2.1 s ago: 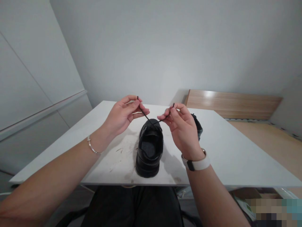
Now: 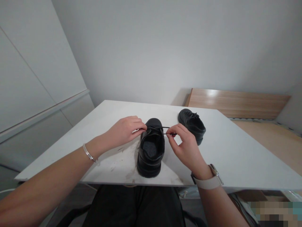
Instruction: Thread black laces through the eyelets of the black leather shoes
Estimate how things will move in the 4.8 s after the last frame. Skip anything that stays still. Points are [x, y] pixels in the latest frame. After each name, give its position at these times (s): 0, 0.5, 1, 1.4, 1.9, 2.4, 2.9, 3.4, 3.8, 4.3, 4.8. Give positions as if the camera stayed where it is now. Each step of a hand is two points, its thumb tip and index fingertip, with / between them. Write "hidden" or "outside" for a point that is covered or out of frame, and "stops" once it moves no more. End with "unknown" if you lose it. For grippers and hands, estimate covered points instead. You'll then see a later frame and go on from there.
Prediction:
black leather shoe: [151, 148] [151, 148] [152, 148] [150, 149] [144, 148] [135, 156] [134, 156] [134, 158] [135, 155] [141, 149] [142, 149]
black shoelace: [155, 129] [156, 129] [157, 129] [153, 130] [146, 129] [140, 126] [143, 126] [143, 133] [142, 133] [142, 129] [141, 127]
left hand: [146, 131]/[147, 133] [149, 131]/[148, 133] [151, 134]/[153, 130] [146, 133]/[149, 134] [140, 129]/[141, 134] [143, 114]/[143, 112] [143, 122]/[143, 127] [139, 131]/[144, 135] [127, 130]/[124, 131] [128, 125]/[122, 128] [144, 121]/[144, 121]
right hand: [170, 135]/[168, 137] [172, 132]/[165, 134] [167, 132]/[161, 134] [161, 136]/[156, 133] [154, 132]/[149, 134] [142, 111]/[139, 112] [144, 114]/[137, 115] [142, 127]/[139, 126] [155, 127]/[156, 129] [165, 123]/[166, 128] [143, 121]/[142, 120]

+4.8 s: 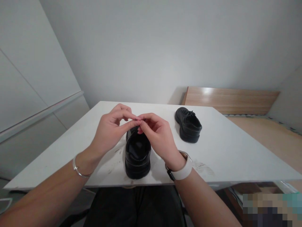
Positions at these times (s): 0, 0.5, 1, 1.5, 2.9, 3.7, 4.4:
black leather shoe: [138, 150] [138, 150] [137, 151] [136, 150] [136, 152] [137, 150] [160, 129]
black leather shoe: [188, 125] [188, 125] [188, 125] [188, 125] [188, 125] [188, 125] [182, 121]
black shoelace: [136, 127] [140, 125] [137, 122] [137, 124] [143, 128] [138, 132] [161, 114]
left hand: [140, 122]/[139, 121] [141, 128]/[141, 125] [142, 128]/[142, 131] [140, 128]/[140, 134] [142, 128]/[145, 127] [134, 136]/[133, 140] [163, 137]/[162, 135]
right hand: [138, 122]/[137, 120] [139, 123]/[140, 121] [142, 124]/[138, 121] [137, 126]/[135, 121] [144, 125]/[143, 125] [146, 130]/[145, 129] [183, 127]/[186, 123]

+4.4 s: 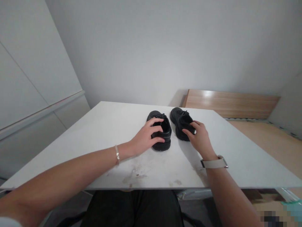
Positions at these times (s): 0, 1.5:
black leather shoe: [159, 131] [163, 119]

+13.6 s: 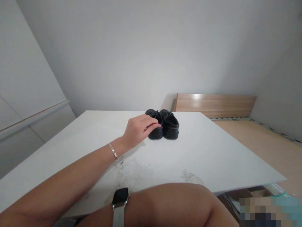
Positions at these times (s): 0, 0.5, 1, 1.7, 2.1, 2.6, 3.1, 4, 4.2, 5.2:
black leather shoe: [155, 124] [147, 133] [133, 151] [128, 150] stops
black shoelace: [156, 114] [146, 123] [133, 133] [127, 131] [132, 130] [128, 133] [131, 133] [132, 131] stops
left hand: [158, 127]/[156, 127] [150, 137]/[153, 133] [130, 136]/[131, 135] [123, 133]/[126, 132] [124, 133]/[127, 132] [114, 131]/[117, 136] [125, 133]/[124, 134] [125, 133]/[125, 133] [124, 132]/[124, 133] [121, 127]/[117, 126]

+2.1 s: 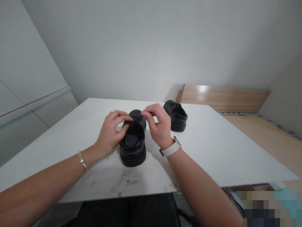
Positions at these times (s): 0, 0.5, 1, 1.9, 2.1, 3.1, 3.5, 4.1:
left hand: [130, 122]/[133, 122] [119, 119]/[123, 126] [131, 123]/[130, 123] [131, 122]/[131, 123] [130, 121]/[130, 123] [127, 116]/[123, 115] [127, 117]/[128, 121] [130, 120]/[130, 121]
right hand: [144, 112]/[142, 116] [137, 118]/[136, 120] [140, 119]/[140, 120] [134, 121]/[137, 117] [139, 118]/[142, 114] [139, 120]/[137, 117] [141, 116]/[142, 116] [141, 119]/[144, 121]

